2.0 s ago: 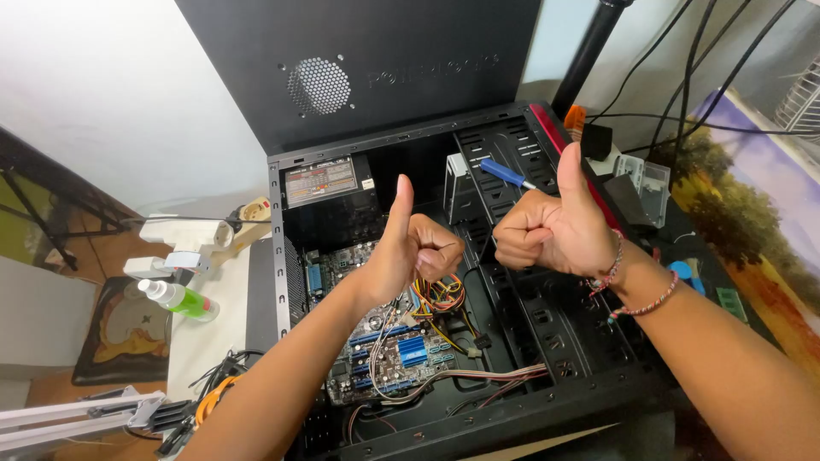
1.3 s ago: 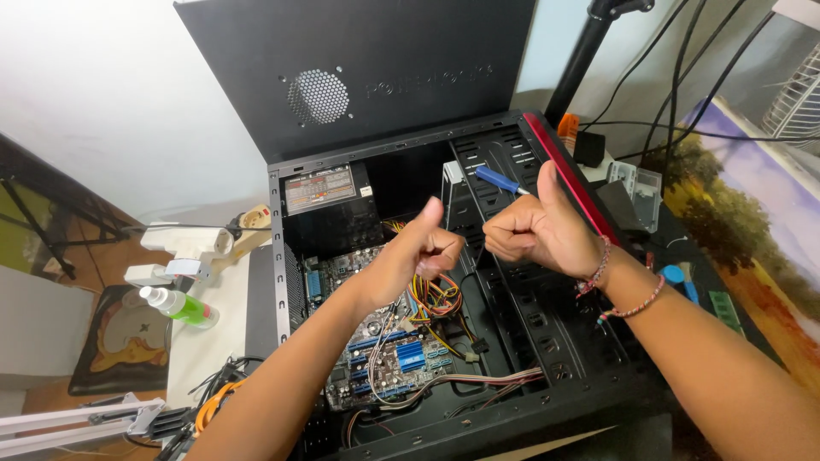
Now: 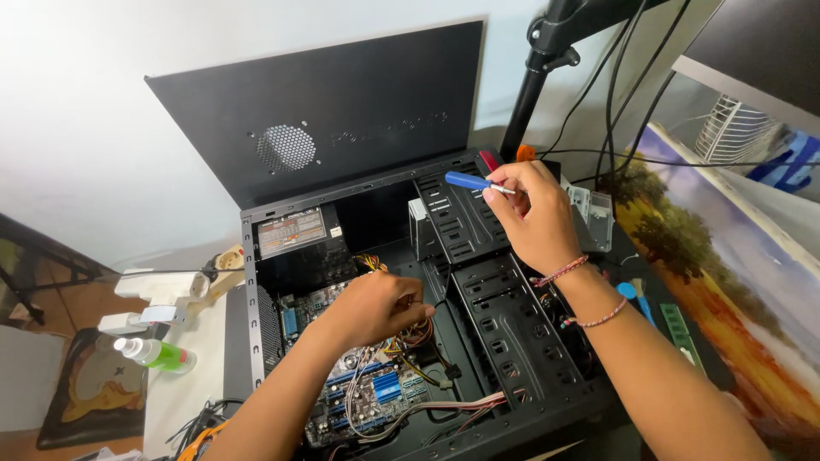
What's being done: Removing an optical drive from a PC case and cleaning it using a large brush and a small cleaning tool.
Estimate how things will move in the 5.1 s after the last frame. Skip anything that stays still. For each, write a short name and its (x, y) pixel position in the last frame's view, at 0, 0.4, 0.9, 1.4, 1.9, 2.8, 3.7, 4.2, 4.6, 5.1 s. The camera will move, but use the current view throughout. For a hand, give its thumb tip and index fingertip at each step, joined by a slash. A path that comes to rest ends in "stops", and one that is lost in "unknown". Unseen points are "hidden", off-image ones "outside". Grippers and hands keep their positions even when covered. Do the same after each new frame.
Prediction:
blue-handled screwdriver: (477, 183) (568, 191) (674, 267) hidden hidden hidden hidden hidden hidden hidden
silver optical drive: (418, 224) (418, 224) (418, 224) (418, 224) (418, 224) (418, 224) (421, 214) (423, 214) (471, 201) (526, 187)
left hand: (433, 312)/(405, 311) (456, 284)/(434, 295) (547, 294)/(542, 266) (570, 313)/(590, 261) (565, 315)/(587, 262) (441, 224)/(418, 198) (446, 230)/(414, 211) (445, 231)/(423, 228) (453, 245)/(441, 232) (442, 244)/(438, 227)
right hand: (488, 193)/(495, 184) (593, 183)/(583, 183) (676, 248)/(660, 251) (587, 322)/(593, 305) (591, 329)/(589, 305) (526, 190)/(524, 178) (507, 193)/(497, 187) (506, 194)/(501, 181) (532, 185)/(511, 190) (533, 187)/(528, 190)

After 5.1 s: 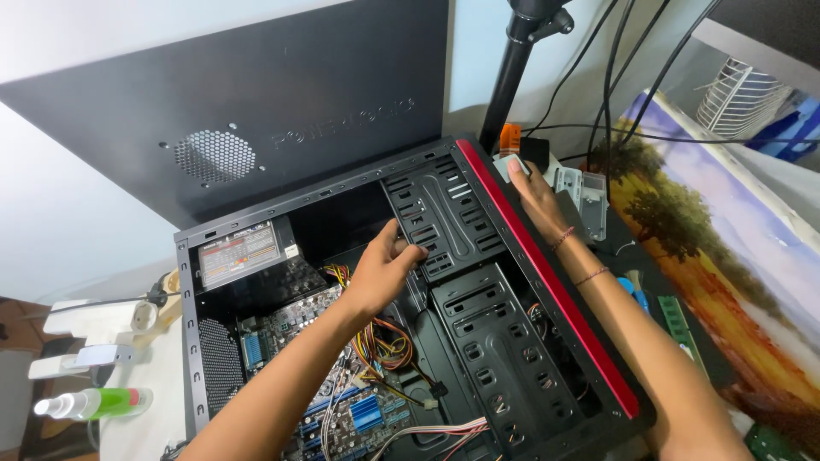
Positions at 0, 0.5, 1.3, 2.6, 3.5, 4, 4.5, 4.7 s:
silver optical drive: (510, 168) (515, 172) (530, 179) (525, 180) (545, 171) (561, 149) (578, 176) (583, 181)
left hand: (416, 249)/(412, 226) (426, 240)/(414, 213) (423, 245)/(374, 194) (527, 212)/(518, 173) (550, 184)/(535, 156) (569, 168)/(550, 141) (570, 190)/(572, 148) (568, 193)/(580, 152)
right hand: (518, 169)/(513, 169) (518, 166)/(509, 176) (560, 156)/(548, 177) (564, 148)/(546, 154) (570, 206)/(595, 176) (555, 212)/(582, 177) (560, 213)/(589, 166) (562, 218)/(580, 175)

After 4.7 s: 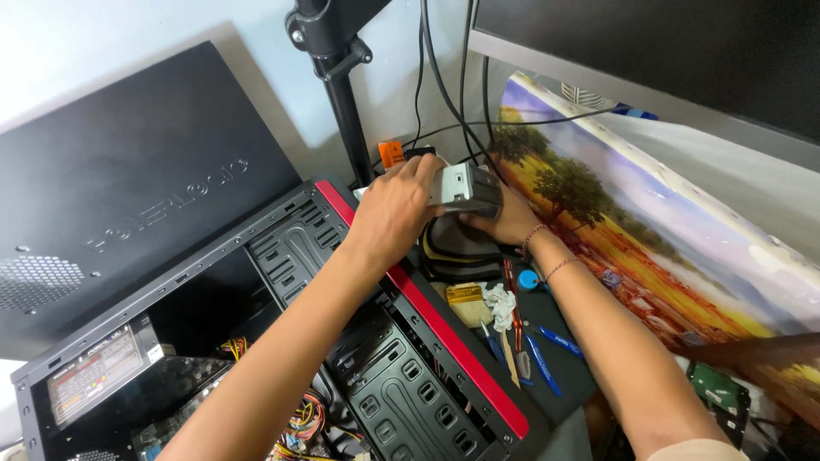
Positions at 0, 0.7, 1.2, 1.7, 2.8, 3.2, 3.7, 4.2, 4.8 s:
silver optical drive: (454, 191) (454, 211) (460, 248) (377, 360) (365, 426) (365, 426) (358, 448) (365, 438) (372, 433)
left hand: (439, 209)/(433, 167) (420, 231)/(441, 198) (397, 288)/(415, 271) (312, 432)/(309, 444) outside outside outside/(286, 453) outside/(305, 400) outside/(312, 404)
right hand: (461, 222)/(468, 172) (482, 236)/(476, 180) (492, 275)/(501, 199) (450, 349)/(418, 302) (390, 443)/(373, 375) (382, 447)/(375, 386) outside/(338, 423) outside/(341, 414) (396, 385)/(390, 343)

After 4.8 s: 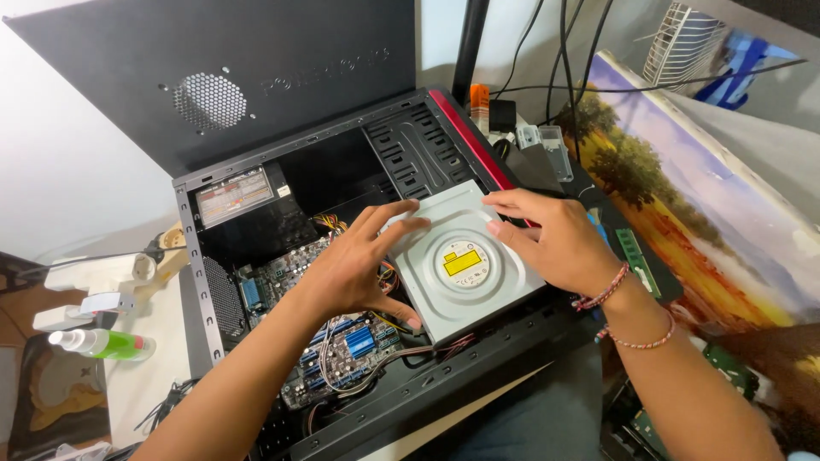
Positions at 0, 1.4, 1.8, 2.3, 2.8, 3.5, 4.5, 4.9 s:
left hand: (417, 331)/(425, 223) (422, 334)/(431, 226) (418, 333)/(430, 227) (437, 319)/(437, 230) (551, 253)/(553, 229) (566, 195)/(557, 189) (569, 181)/(564, 176) (566, 181)/(563, 174)
right hand: (492, 227)/(489, 200) (489, 245)/(495, 214) (490, 241)/(495, 216) (496, 247)/(491, 223) (585, 229)/(576, 211) (578, 230)/(575, 223) (522, 236)/(511, 211) (530, 229)/(532, 203)

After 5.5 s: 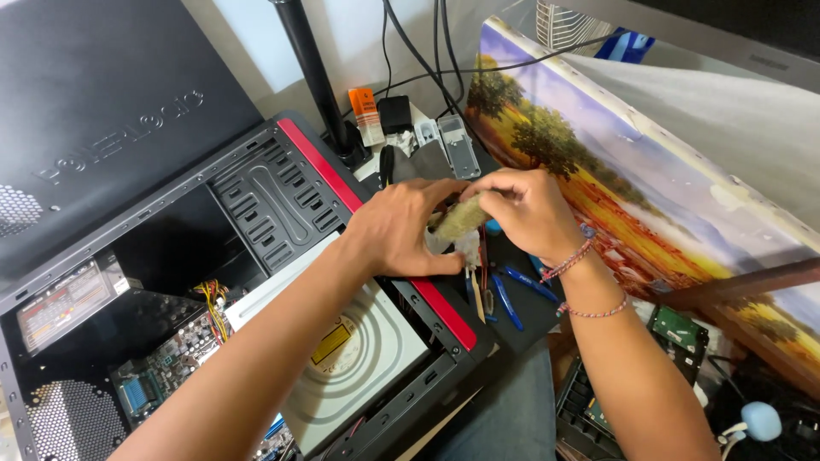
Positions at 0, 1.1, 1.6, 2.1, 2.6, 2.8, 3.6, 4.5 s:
silver optical drive: (328, 343) (328, 343) (328, 343) (328, 343) (328, 343) (328, 343) (366, 341) (356, 352)
large wooden brush with red tip: (461, 218) (453, 194) (451, 196) (448, 195) (452, 194) (474, 190) (201, 283) (204, 318)
black pouch with yellow trim: (415, 166) hidden (463, 218) (447, 224) (427, 232) (416, 236) hidden hidden
left hand: (457, 259)/(458, 191) (451, 218)/(445, 189) (448, 218)/(439, 193) (446, 218)/(439, 186) (454, 210)/(443, 171) (410, 196)/(397, 140) (252, 295)/(267, 301) (180, 277)/(283, 307)
right hand: (484, 197)/(468, 198) (432, 207)/(420, 186) (471, 230)/(470, 201) (448, 248)/(434, 235) (456, 223)/(451, 204) (477, 217)/(474, 210) (209, 237)/(218, 207) (232, 292)/(234, 268)

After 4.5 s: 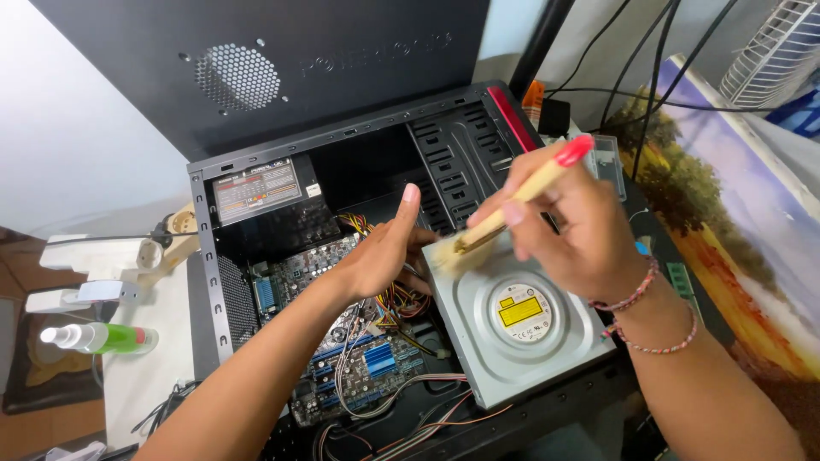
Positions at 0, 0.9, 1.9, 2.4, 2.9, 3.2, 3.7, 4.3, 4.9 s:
silver optical drive: (518, 311) (520, 313) (491, 254) (481, 238) (478, 242) (483, 245) (483, 244) (481, 245) (472, 240)
large wooden brush with red tip: (502, 218) (506, 230) (569, 171) (538, 181) (515, 180) (432, 179) (491, 174) (495, 212) (513, 250)
left hand: (409, 186)/(446, 250) (452, 239)/(443, 266) (425, 203)/(419, 218) (429, 253)/(415, 170) (446, 267)/(418, 173) (444, 267)/(419, 178) (399, 201)/(419, 176) (397, 182)/(415, 184) (391, 178)/(405, 185)
right hand: (510, 207)/(514, 187) (500, 218)/(502, 214) (593, 147)/(596, 150) (542, 173)/(533, 163) (534, 168)/(514, 169) (446, 159)/(427, 151) (508, 148)/(495, 154) (505, 185)/(486, 197) (501, 230)/(496, 242)

